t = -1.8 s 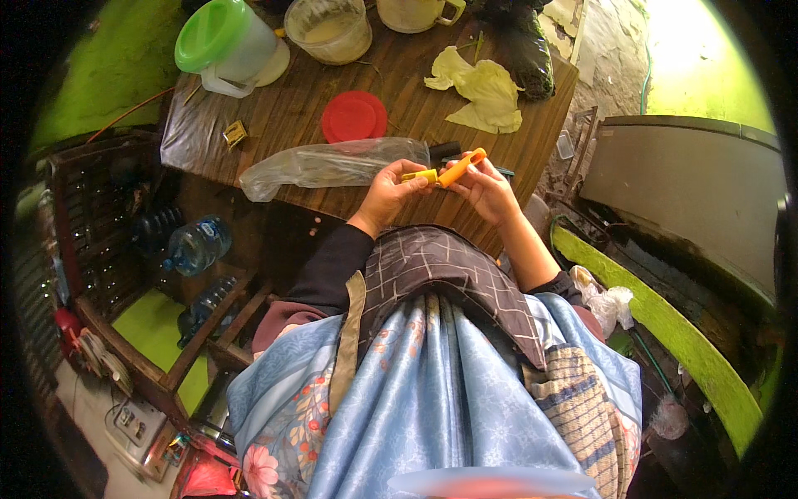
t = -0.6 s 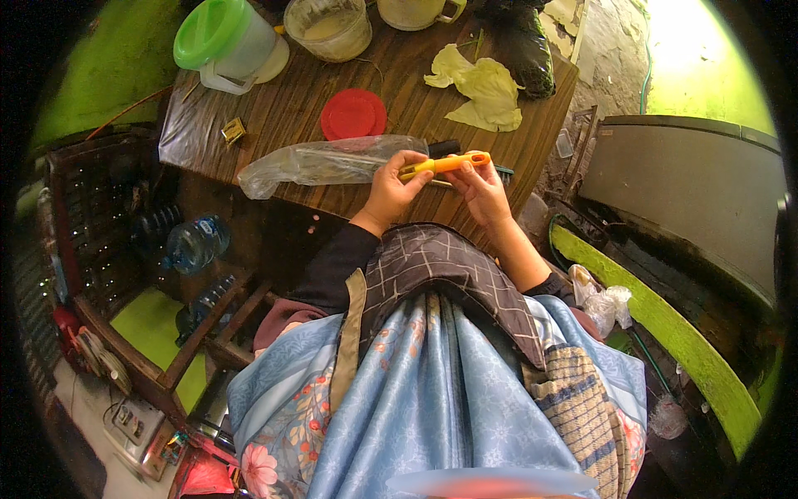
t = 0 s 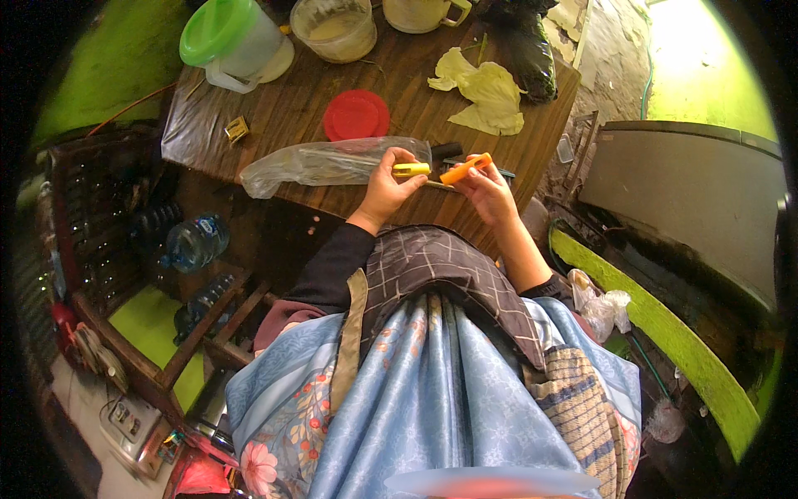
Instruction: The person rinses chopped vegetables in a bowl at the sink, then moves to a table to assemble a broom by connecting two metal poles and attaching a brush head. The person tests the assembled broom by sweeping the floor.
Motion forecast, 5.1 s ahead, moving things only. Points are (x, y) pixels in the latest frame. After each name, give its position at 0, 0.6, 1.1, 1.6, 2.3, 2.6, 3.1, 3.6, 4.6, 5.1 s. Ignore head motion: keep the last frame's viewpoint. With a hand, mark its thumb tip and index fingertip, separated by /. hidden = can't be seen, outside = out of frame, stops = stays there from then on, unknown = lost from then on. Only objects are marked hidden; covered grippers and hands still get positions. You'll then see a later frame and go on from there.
yellow plastic connector: (411, 170) (416, 172) (420, 179) (389, 166) (375, 163) (389, 160) (409, 172) (415, 186) (427, 198) (443, 187)
orange handle cap: (465, 168) (452, 178) (451, 178) (479, 128) (478, 142) stops
green brush head: (505, 176) (505, 176) (505, 176) (505, 176) (463, 159) (472, 164) (458, 188) (445, 198) (432, 219) (434, 208)
left hand: (425, 178)/(416, 160) (418, 181)/(417, 165) (416, 189)/(424, 168) (394, 173)/(386, 163) (378, 168)/(377, 157) (390, 164)/(393, 155) (409, 179)/(416, 163) (419, 193)/(422, 182) (434, 212)/(431, 187) (404, 173)/(401, 154)
right hand: (475, 170)/(470, 157) (454, 181)/(446, 168) (452, 188)/(449, 171) (476, 140)/(481, 124) (484, 187)/(493, 161) (491, 190)/(491, 167) (470, 199)/(455, 174) (461, 201)/(443, 184) (455, 229)/(446, 207) (450, 212)/(456, 201)

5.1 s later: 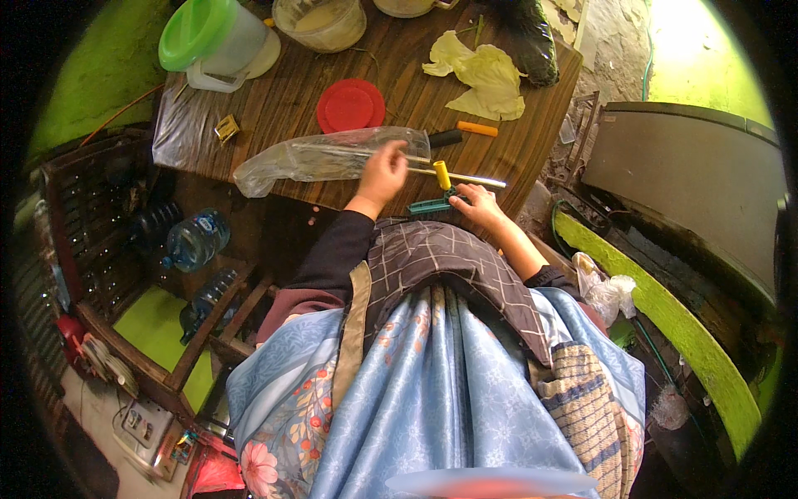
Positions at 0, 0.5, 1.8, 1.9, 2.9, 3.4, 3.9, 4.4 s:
yellow plastic connector: (443, 175) (464, 163) (474, 160) (475, 161) (486, 221) (490, 233) (486, 190) (471, 175)
green brush head: (434, 205) (450, 190) (438, 170) (440, 170) (448, 189) (464, 200) (480, 164) (477, 145)
clear plastic sleeve: (329, 156) (304, 164) (322, 152) stops
left hand: (402, 163)/(398, 144) (319, 154)/(293, 142) (437, 162)/(435, 147) (437, 161)/(436, 147) (446, 233)/(442, 174) (447, 207)/(437, 157) (386, 185)/(425, 164) (424, 153)/(422, 149)
right hand: (451, 201)/(457, 189) (469, 186)/(475, 178) (470, 168)/(463, 146) (471, 168)/(465, 148) (483, 234)/(483, 207) (486, 247)/(485, 224) (485, 199)/(477, 192) (473, 180)/(465, 177)

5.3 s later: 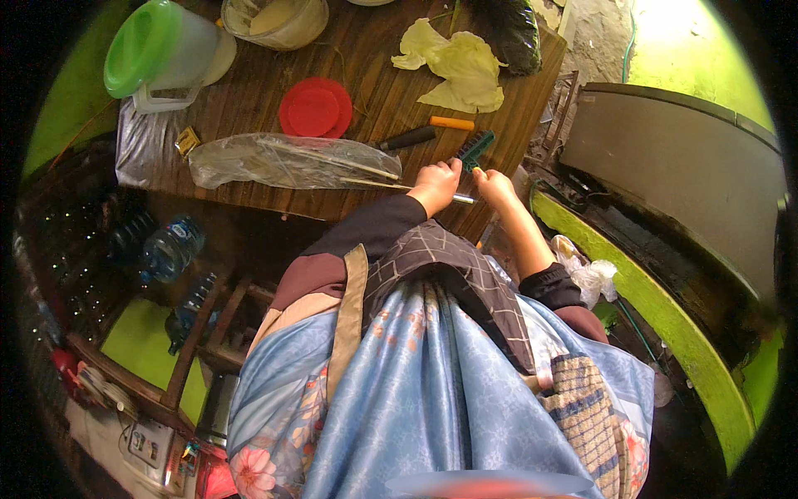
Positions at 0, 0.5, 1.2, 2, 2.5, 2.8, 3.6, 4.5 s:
yellow plastic connector: (478, 172) (474, 168) (490, 163) (499, 176) (471, 191) (491, 214) (475, 181) (465, 166)
green brush head: (471, 151) (471, 152) (474, 141) (484, 133) (460, 153) (479, 178) (455, 162) (468, 146)
left hand: (456, 187)/(448, 164) (452, 183)/(447, 163) (461, 174)/(453, 148) (430, 175)/(412, 144) (412, 185)/(420, 154) (435, 215)/(432, 173) (438, 194)/(429, 159) (447, 165)/(443, 142)
right hand: (474, 170)/(481, 182) (468, 165)/(481, 174) (496, 154)/(484, 158) (512, 177)/(491, 164) (485, 193)/(468, 172) (504, 212)/(474, 196) (476, 177)/(471, 190) (485, 164)/(482, 152)

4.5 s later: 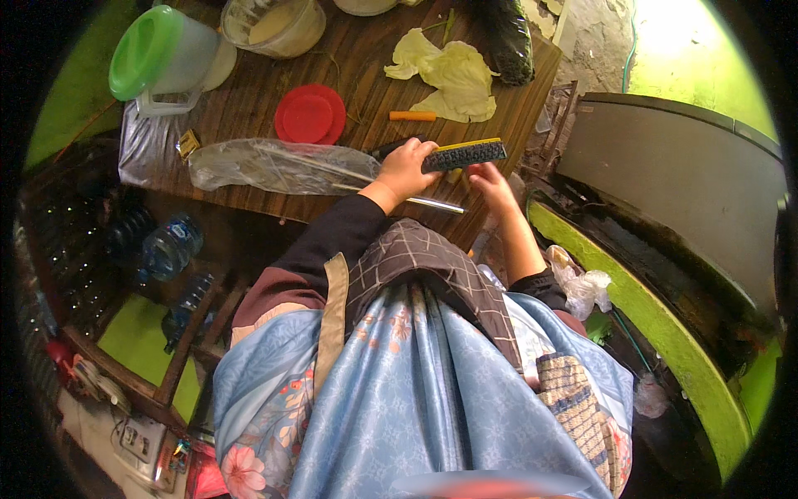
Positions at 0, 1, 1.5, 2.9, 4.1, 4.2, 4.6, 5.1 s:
yellow plastic connector: (455, 175) (429, 173) (442, 174) (469, 181) (464, 173) (443, 170) (322, 162) (242, 158)
orange handle cap: (413, 116) (413, 116) (413, 116) (413, 116) (413, 116) (413, 116) (403, 142) (428, 147)
green brush head: (459, 155) (454, 172) (461, 156) (454, 169) (456, 172) (468, 180) (350, 188) (265, 159)
left hand: (437, 174)/(435, 151) (424, 171)/(421, 149) (445, 172)/(441, 177) (445, 171)/(457, 148) (450, 176)/(457, 163) (450, 181)/(453, 167) (332, 196)/(329, 187) (277, 172)/(272, 165)
right hand: (477, 173)/(474, 161) (464, 170)/(451, 165) (501, 175)/(480, 173) (462, 181)/(468, 170) (467, 183)/(477, 183) (465, 163)/(477, 166) (438, 138)/(429, 131) (442, 143)/(441, 127)

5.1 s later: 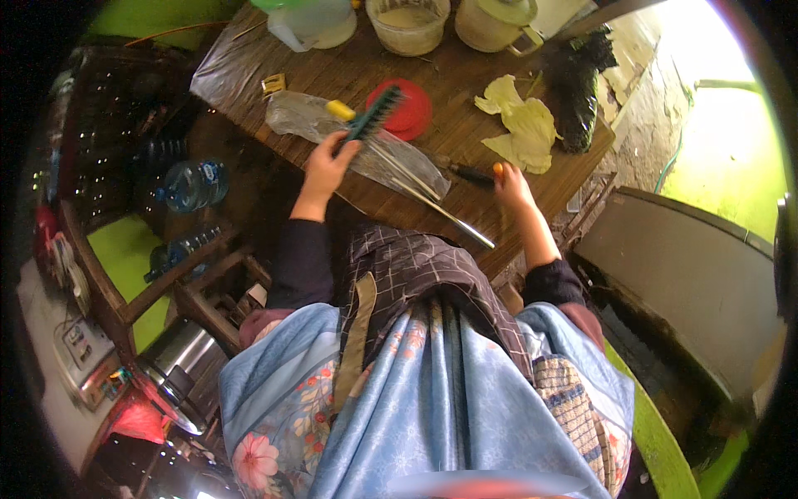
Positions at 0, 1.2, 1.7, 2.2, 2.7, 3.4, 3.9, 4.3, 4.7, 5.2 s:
yellow plastic connector: (340, 111) (428, 98) stops
orange handle cap: (499, 170) (502, 233) (489, 196) (481, 191) (518, 206) (559, 212) (593, 231) (595, 302) (576, 310) (495, 244)
green brush head: (370, 117) (458, 125) stops
clear plastic sleeve: (355, 146) (309, 97) (361, 144) (384, 148) (392, 150) (410, 143) (368, 114) (502, 117) (592, 150) (592, 150)
metal pole: (399, 167) (315, 96) (377, 131) (396, 148) (427, 151) (460, 165) (509, 159) (596, 217) (580, 229) (422, 144)
left hand: (356, 142)/(351, 135) (241, 80)/(271, 64) (268, 108)/(305, 90) (321, 123)/(339, 115) (331, 124)/(361, 107) (365, 118)/(381, 109) (309, 106)/(321, 93) (504, 86)/(511, 77) (624, 86)/(603, 39) (418, 134)/(422, 134)
right hand: (494, 182)/(498, 168) (500, 238)/(503, 226) (470, 195)/(473, 186) (462, 190)/(467, 177) (487, 200)/(490, 185) (525, 198)/(525, 180) (562, 222)/(561, 207) (595, 278)/(597, 268) (574, 287)/(577, 277) (476, 242)/(479, 228)

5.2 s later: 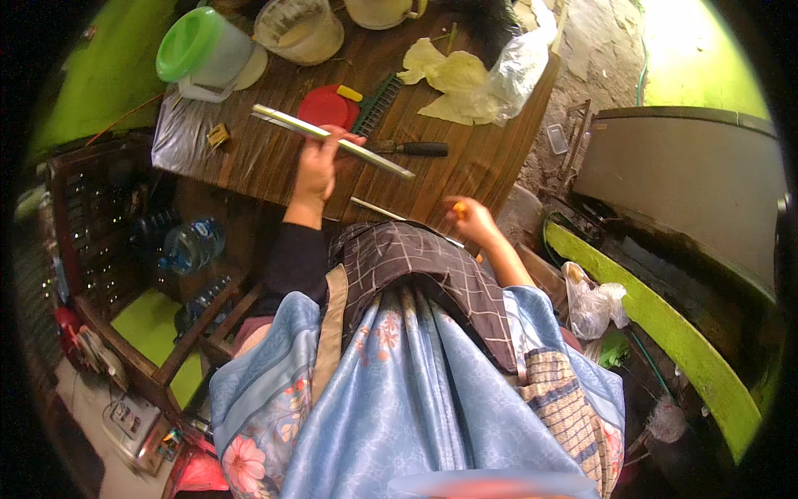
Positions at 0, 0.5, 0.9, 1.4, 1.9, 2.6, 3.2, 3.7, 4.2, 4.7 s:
orange handle cap: (460, 208) (477, 193) (494, 177) (532, 159) (545, 162) (489, 191) (480, 196) (461, 223) (442, 198) (429, 231)
metal pole: (401, 218) (414, 208) (450, 141) (461, 132) (466, 146) (419, 166) (410, 174) (394, 196) (393, 173) (387, 220)
metal pole: (334, 138) (278, 171) (306, 119) (310, 155) (304, 153) (256, 145) (253, 145) (257, 138) (248, 133) (208, 123)
left hand: (336, 131)/(343, 129) (263, 159)/(275, 145) (304, 144)/(304, 130) (327, 162)/(330, 137) (316, 163)/(331, 138) (222, 143)/(230, 130) (222, 142)/(229, 128) (222, 132)/(235, 118) (232, 118)/(248, 119) (180, 119)/(197, 117)
right hand: (449, 212)/(449, 197) (446, 215)/(446, 206) (483, 182)/(485, 170) (526, 163)/(512, 139) (546, 164)/(523, 142) (472, 197)/(467, 176) (466, 204)/(460, 183) (446, 233)/(447, 215) (429, 199)/(426, 173) (400, 230)/(376, 221)

